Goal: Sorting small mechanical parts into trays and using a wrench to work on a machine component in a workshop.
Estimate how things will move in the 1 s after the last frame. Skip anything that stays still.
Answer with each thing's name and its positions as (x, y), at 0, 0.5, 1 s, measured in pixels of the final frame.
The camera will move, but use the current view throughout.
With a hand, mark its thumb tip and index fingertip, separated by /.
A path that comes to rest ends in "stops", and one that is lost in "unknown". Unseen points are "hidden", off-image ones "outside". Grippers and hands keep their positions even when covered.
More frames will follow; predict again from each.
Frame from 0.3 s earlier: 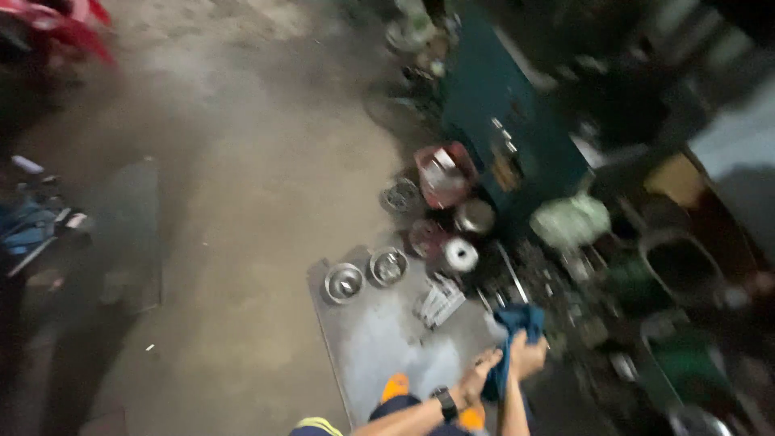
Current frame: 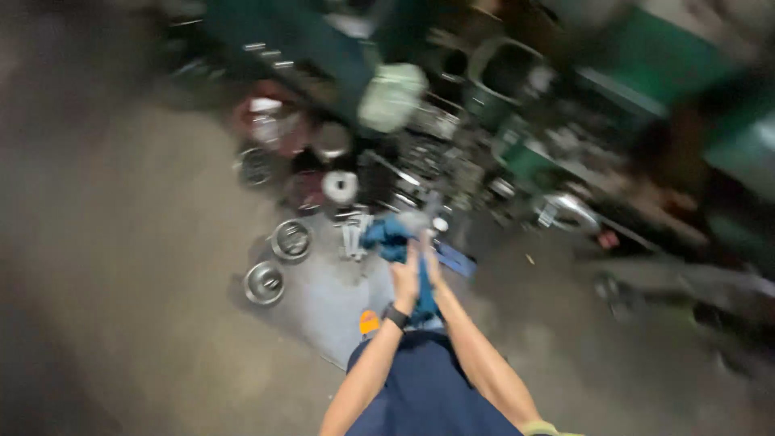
blue cloth rag: (400, 248) (521, 237) (608, 128)
left hand: (416, 246)/(412, 248) (491, 215)/(510, 223) (461, 255)/(466, 213)
right hand: (429, 238)/(427, 244) (523, 233)/(538, 215) (591, 149)/(622, 126)

